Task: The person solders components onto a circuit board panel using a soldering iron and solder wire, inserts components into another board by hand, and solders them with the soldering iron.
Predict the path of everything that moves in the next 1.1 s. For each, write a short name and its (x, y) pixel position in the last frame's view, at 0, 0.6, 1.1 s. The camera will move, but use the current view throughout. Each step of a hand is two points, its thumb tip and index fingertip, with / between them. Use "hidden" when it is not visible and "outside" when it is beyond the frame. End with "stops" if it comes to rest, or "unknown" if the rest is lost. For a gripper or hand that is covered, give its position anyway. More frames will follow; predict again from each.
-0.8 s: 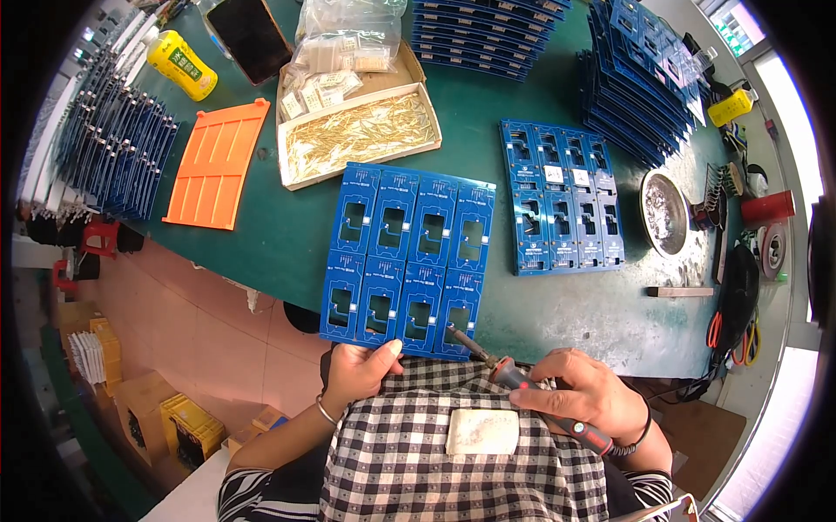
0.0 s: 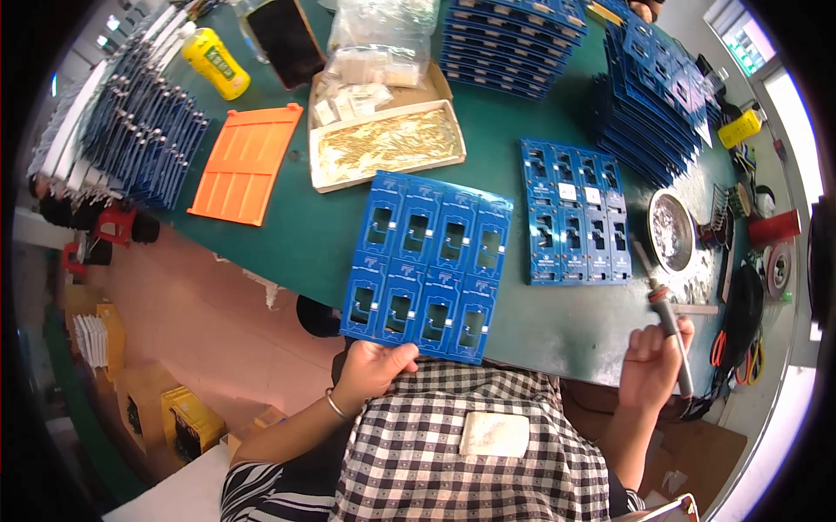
blue circuit board panel: (426, 265) (400, 248) (400, 248)
soldering iron: (666, 317) (705, 327) (709, 307)
left hand: (410, 351)/(416, 338) (297, 305)/(315, 314) (303, 310)/(318, 315)
right hand: (673, 339)/(678, 322) (706, 352)/(706, 326) (723, 322)/(712, 311)

